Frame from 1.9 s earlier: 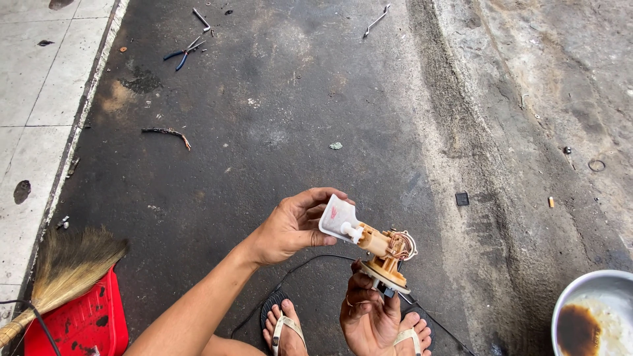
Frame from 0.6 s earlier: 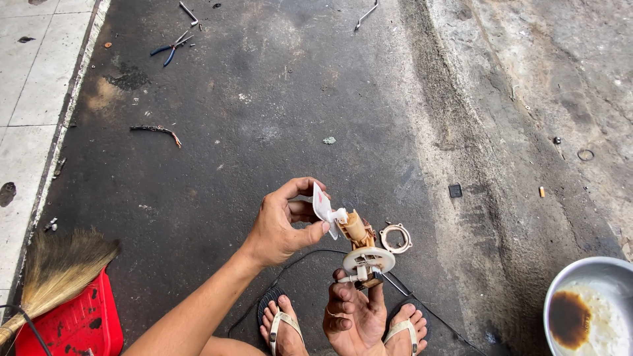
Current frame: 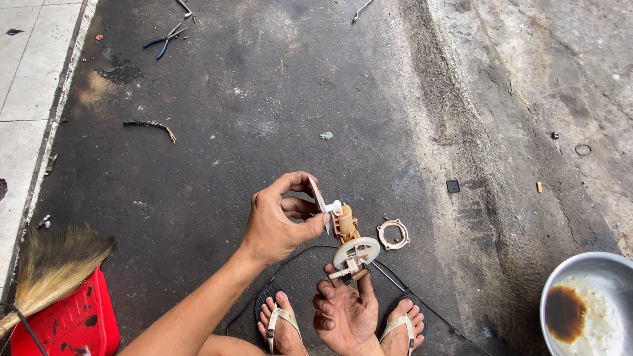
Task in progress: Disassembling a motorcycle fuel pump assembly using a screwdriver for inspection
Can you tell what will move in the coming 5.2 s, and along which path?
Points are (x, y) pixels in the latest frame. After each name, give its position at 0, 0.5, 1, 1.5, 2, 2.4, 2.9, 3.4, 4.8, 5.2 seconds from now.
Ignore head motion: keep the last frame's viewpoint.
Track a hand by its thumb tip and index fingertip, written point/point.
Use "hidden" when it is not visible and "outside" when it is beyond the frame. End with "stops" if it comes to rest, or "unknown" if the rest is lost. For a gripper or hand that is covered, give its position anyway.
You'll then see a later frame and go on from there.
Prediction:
tan fuel pump assembly with white strainer: (347, 232) (333, 234) (330, 235) (334, 235) (344, 249) (339, 254) (340, 250) (341, 243) (358, 255) (361, 261)
left hand: (322, 222)/(316, 185) (315, 214)/(308, 194) (315, 207)/(301, 189) (315, 207)/(306, 191) (303, 237)/(319, 190) (304, 235)/(319, 191) (302, 241)/(322, 191) (306, 235)/(312, 197) (317, 259)/(314, 235) (322, 264)/(315, 244)
right hand: (365, 274)/(329, 267) (366, 268)/(355, 253) (364, 270)/(353, 248) (362, 282)/(361, 256) (342, 306)/(366, 288) (335, 306)/(358, 296) (339, 302)/(355, 296) (351, 291)/(358, 281) (388, 282)/(389, 228) (392, 284)/(398, 231)

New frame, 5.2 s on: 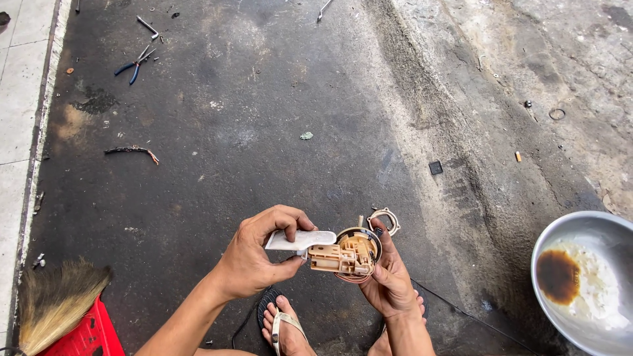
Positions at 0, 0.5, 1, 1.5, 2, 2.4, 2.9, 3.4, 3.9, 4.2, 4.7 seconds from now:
tan fuel pump assembly with white strainer: (339, 254) (331, 250) (331, 258) (330, 249) (334, 239) (306, 218) (287, 171) outside outside outside outside
left hand: (300, 262)/(289, 243) (291, 253)/(289, 226) (294, 250)/(285, 228) (294, 237)/(293, 202) (318, 246)/(319, 239) (297, 223)/(296, 221) (260, 176)/(268, 174) unknown
right hand: (372, 273)/(375, 220) (370, 276)/(376, 227) (363, 286)/(381, 244) (356, 282)/(376, 240) (343, 274)/(367, 256) (307, 257)/(338, 243) (288, 223)/(324, 194) outside unknown

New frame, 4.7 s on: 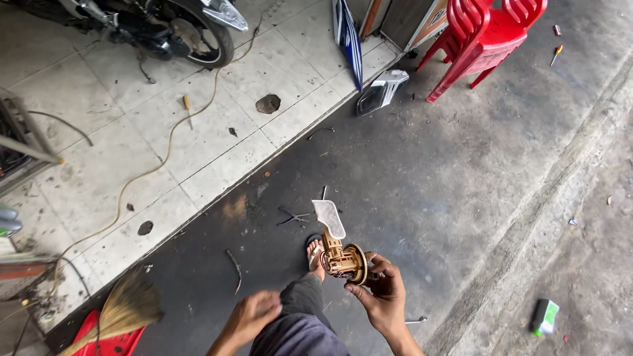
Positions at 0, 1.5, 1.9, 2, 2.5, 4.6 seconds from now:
tan fuel pump assembly with white strainer: (339, 257) outside outside outside outside hidden
left hand: (281, 311)/(276, 301) outside outside outside outside outside

